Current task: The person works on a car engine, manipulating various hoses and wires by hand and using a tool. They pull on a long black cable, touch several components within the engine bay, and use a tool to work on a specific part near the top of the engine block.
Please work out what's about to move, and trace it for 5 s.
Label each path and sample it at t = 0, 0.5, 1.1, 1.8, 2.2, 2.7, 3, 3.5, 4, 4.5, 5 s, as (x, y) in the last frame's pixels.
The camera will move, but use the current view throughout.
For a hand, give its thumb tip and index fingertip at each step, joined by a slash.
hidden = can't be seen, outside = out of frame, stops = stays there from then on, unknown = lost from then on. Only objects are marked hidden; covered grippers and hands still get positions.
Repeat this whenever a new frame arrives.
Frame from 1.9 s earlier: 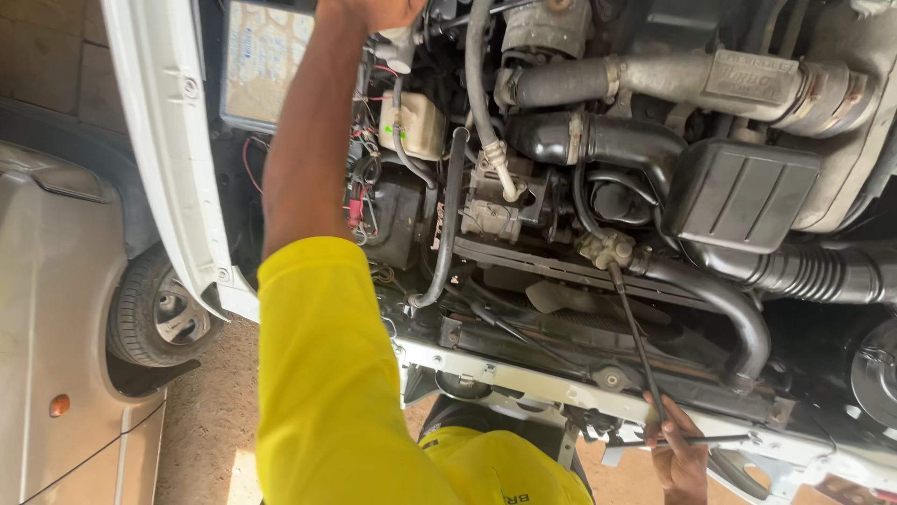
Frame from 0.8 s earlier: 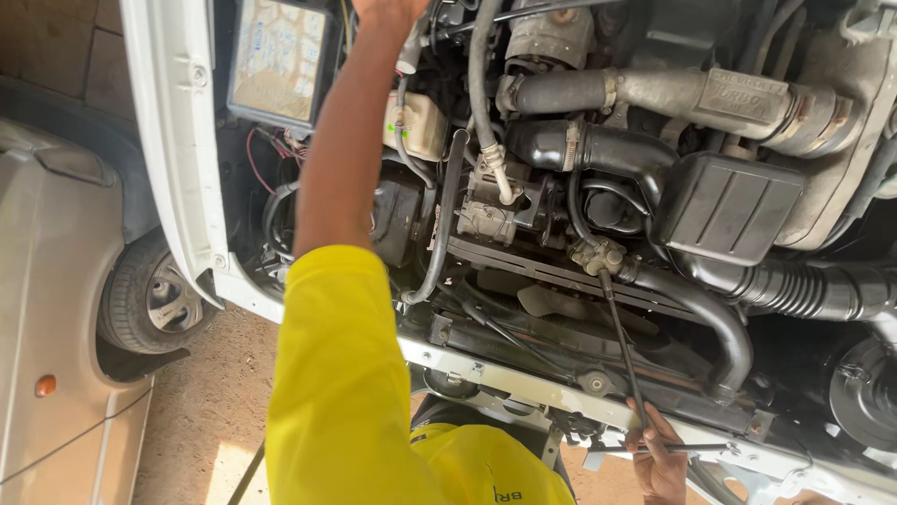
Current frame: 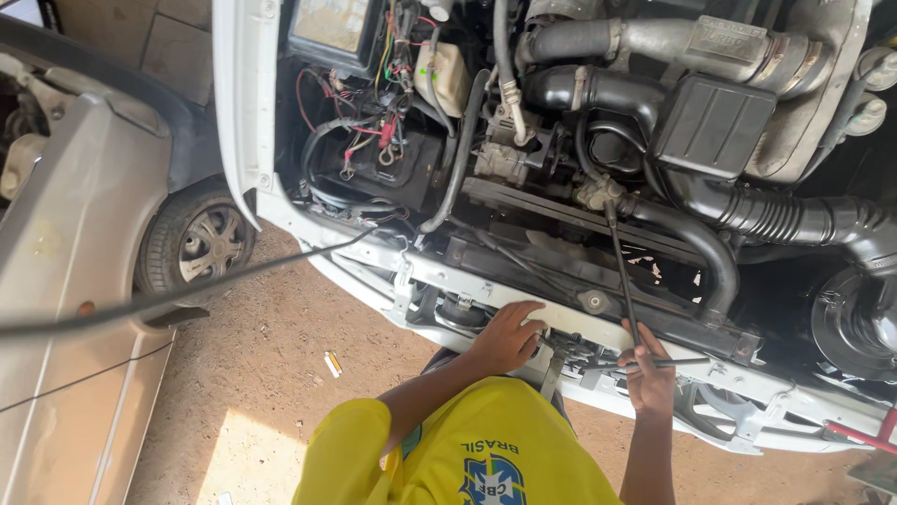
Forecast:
black T-handle socket wrench: (625, 288) (618, 281) (578, 332) (371, 341) (294, 295) (303, 252) (296, 232) (301, 238) (304, 225) (306, 223) (314, 224)
left hand: (535, 338)/(542, 324) (469, 351)/(470, 344) (358, 333)/(362, 325) (353, 288)/(369, 273) (290, 256)/(308, 249) (277, 49)/outside (287, 19)/outside (321, 7)/outside (325, 12)/outside (327, 13)/(352, 11) (330, 20)/(364, 5)
right hand: (639, 348)/(637, 324) (628, 341)/(631, 317) (578, 406)/(578, 397) (383, 401)/(382, 392) (281, 359)/(283, 352) (290, 299)/(290, 304) (265, 282)/(262, 286) (257, 285)/(255, 287) (270, 265)/(269, 268) (276, 265)/(273, 269) (282, 266)/(281, 266)

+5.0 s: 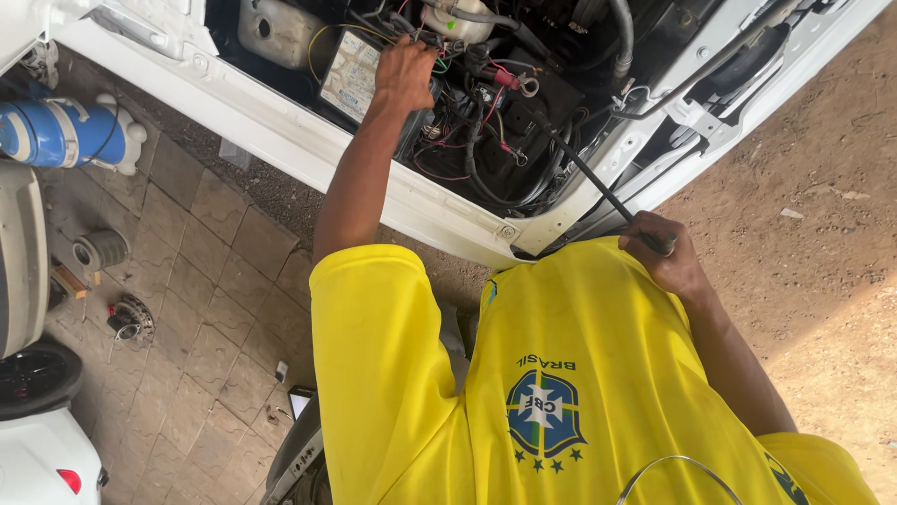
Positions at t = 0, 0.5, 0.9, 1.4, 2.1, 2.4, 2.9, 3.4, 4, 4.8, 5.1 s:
black T-handle socket wrench: (598, 187) (599, 192) (596, 184) (571, 181) (580, 161) (582, 150) (609, 141) (639, 159) (632, 164) stops
left hand: (422, 101)/(426, 61) (430, 114)/(428, 76) (431, 116)/(423, 67) (396, 108)/(326, 28) (394, 98)/(326, 36) (390, 95)/(323, 35) (395, 75)/(353, 37) (518, 119)/(509, 110) (481, 87)/(481, 88) (517, 77)/(536, 63) (512, 79)/(531, 65)
right hand: (625, 242)/(624, 245) (626, 245)/(626, 248) (621, 244)/(621, 247) (593, 227)/(598, 233) (598, 217)/(602, 226) (603, 208)/(605, 217) (636, 209)/(635, 220) (661, 219)/(658, 230) (654, 224)/(652, 234) (653, 227)/(650, 237) (647, 225)/(644, 235)

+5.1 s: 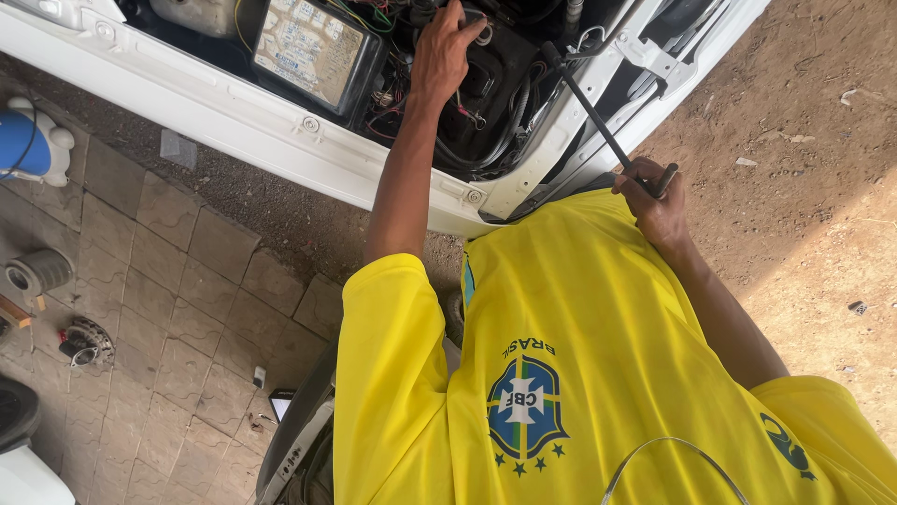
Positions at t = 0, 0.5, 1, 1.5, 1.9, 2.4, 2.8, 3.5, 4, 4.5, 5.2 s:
black T-handle socket wrench: (596, 119) (590, 117) (588, 116) (605, 110) (608, 106) (612, 79) (613, 79) (598, 79) (563, 113) (555, 155) (829, 108)
left hand: (463, 35)/(482, 16) (481, 139)/(481, 126) (497, 105)/(494, 99) outside outside outside outside (466, 45)/(456, 20) (505, 109)/(501, 98) (528, 117)/(522, 105) (785, 69)/(782, 68)
right hand: (621, 179)/(618, 190) (616, 176)/(615, 186) (614, 175)/(612, 184) (624, 164)/(622, 175) (625, 155)/(622, 166) (637, 133)/(634, 141) (636, 130)/(631, 137) (622, 127)/(618, 135) (582, 157)/(584, 160) (574, 208)/(577, 207) (891, 177)/(896, 176)

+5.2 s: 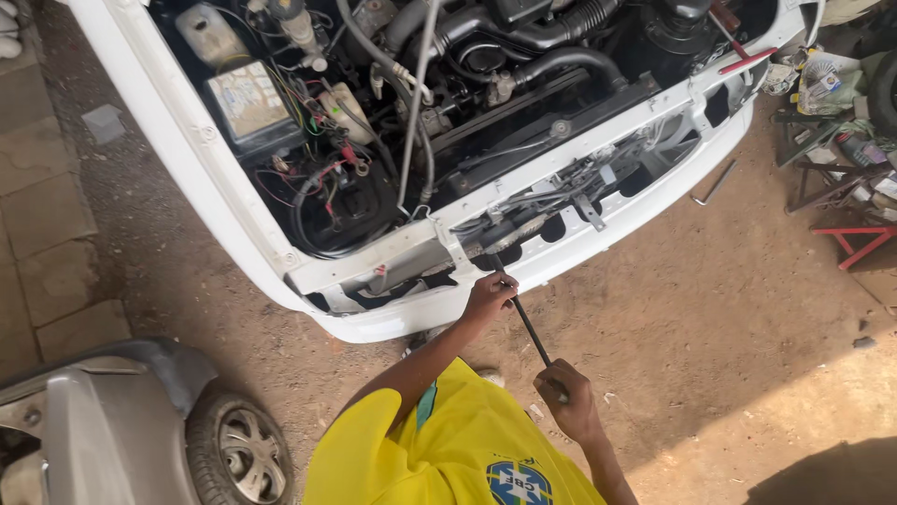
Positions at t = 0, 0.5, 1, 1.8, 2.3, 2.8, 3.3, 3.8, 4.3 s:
black T-handle socket wrench: (527, 324) (612, 281) (734, 218) (712, 129) (626, 63) outside outside stops
left hand: (517, 290)/(517, 289) (590, 245)/(594, 245) (702, 198)/(708, 184) (659, 137)/(656, 124) (581, 74)/(572, 64) (576, 98)/(554, 91) (580, 93)/(558, 89) (582, 93)/(560, 88) (565, 87)/(551, 73)
right hand: (539, 382)/(542, 383) (628, 329)/(631, 332) (762, 255)/(763, 232) (764, 133)/(752, 123) (679, 60)/(669, 44) outside outside unknown

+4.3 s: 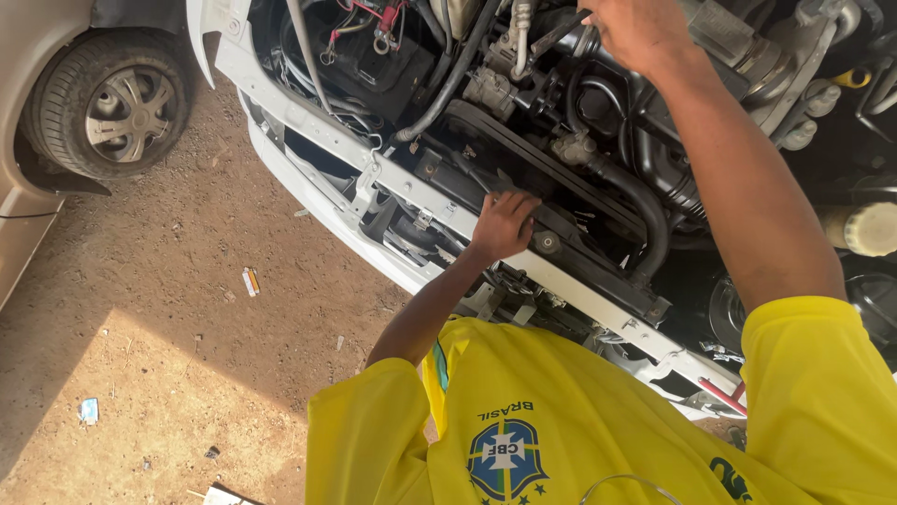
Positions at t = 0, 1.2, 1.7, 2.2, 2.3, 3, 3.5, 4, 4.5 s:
black T-handle socket wrench: (568, 25) (545, 47) (535, 45) (537, 54) (543, 71) outside outside outside outside
left hand: (530, 220)/(538, 196) (547, 63)/(542, 54) (544, 65)/(535, 52) (542, 69)/(535, 62) (539, 76)/(536, 66) outside outside outside outside
right hand: (598, 15)/(599, 20) (571, 26)/(565, 7) (549, 31)/(574, 8) (552, 47)/(574, 20) (556, 68)/(579, 41) outside outside outside outside

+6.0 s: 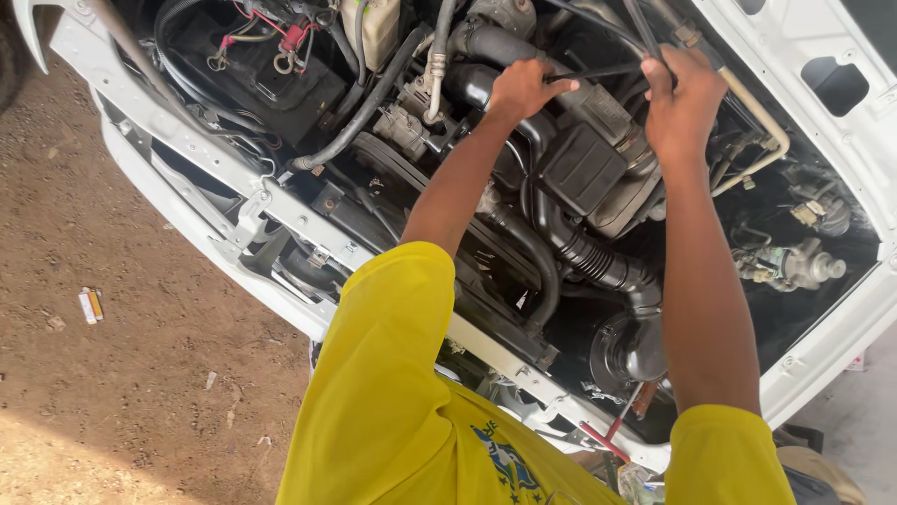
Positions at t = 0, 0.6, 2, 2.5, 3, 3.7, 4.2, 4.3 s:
black T-handle socket wrench: (605, 72) (603, 35) (586, 43) (645, 23) (603, 49) (603, 39) (600, 58) (604, 55)
right hand: (645, 63)/(650, 53) outside outside/(653, 7) unknown

